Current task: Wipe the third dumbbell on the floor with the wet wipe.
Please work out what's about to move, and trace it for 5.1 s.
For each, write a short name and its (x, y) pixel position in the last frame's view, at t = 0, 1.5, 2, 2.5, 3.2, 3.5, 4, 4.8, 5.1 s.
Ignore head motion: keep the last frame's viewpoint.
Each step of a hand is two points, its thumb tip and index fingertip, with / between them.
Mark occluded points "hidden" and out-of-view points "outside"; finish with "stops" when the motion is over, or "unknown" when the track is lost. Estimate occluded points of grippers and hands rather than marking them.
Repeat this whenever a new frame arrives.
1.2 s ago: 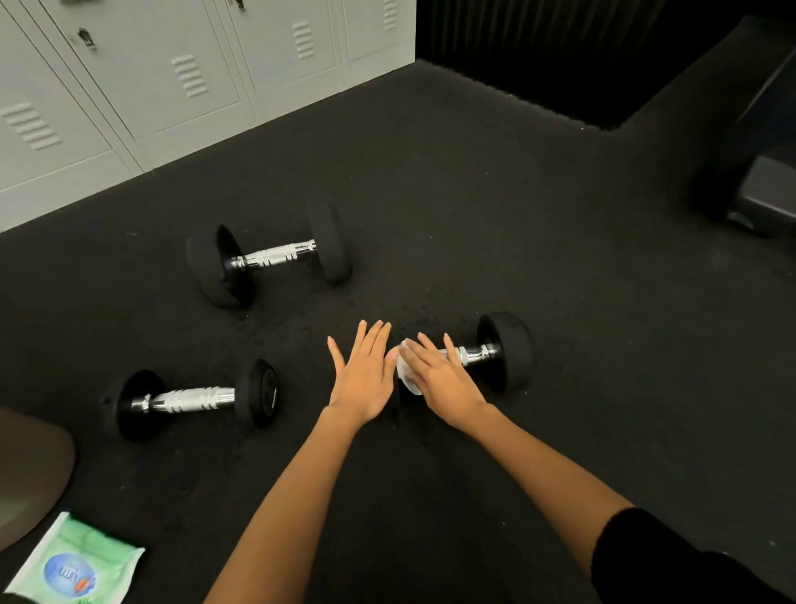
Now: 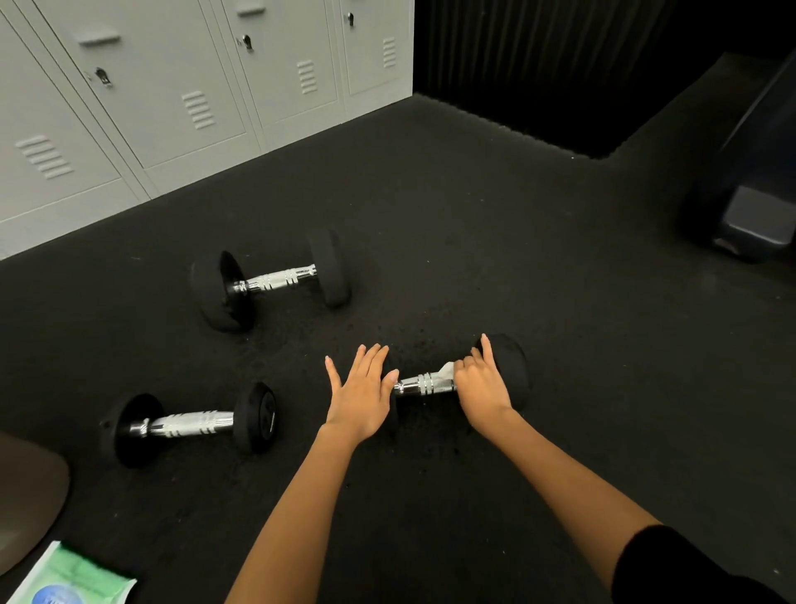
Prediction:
white wet wipe: (448, 371) (456, 365) (464, 364) (472, 363) (439, 390) (425, 402) (423, 410) (420, 414) (414, 384)
right hand: (467, 382)/(463, 367) (480, 413)/(447, 367) (486, 385)/(471, 355) (489, 398)/(463, 363) (495, 417)/(483, 409) (451, 416)/(438, 409) (432, 425)/(418, 412) (436, 423)/(417, 412) (419, 390)/(410, 375)

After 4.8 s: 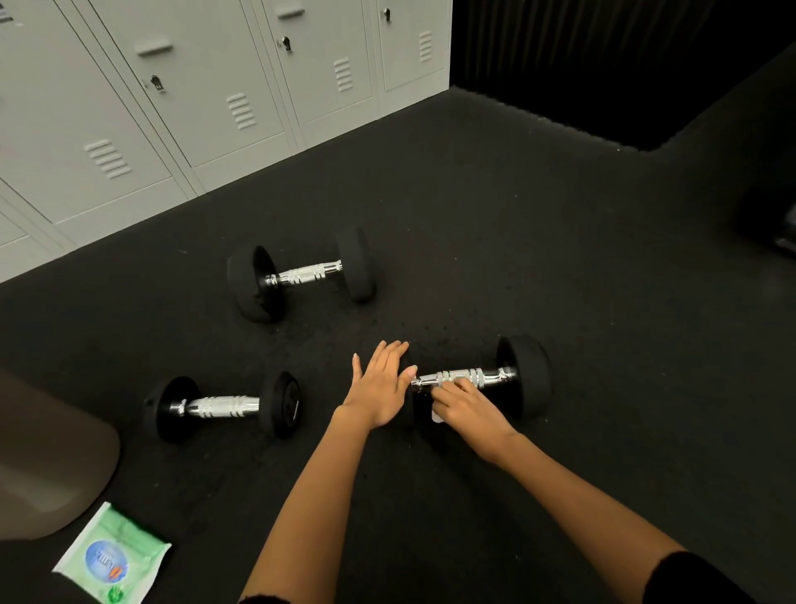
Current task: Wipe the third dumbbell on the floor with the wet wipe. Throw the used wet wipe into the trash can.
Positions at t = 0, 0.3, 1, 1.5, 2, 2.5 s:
white wet wipe: (438, 412) (432, 382) (431, 365) (131, 210) outside outside
left hand: (410, 365)/(405, 341) (410, 365)/(406, 342) (366, 356)/(370, 311) (73, 233)/(57, 190) outside outside
right hand: (454, 422)/(435, 410) (437, 388)/(429, 373) (454, 379)/(427, 343) (150, 201)/(143, 160) outside outside

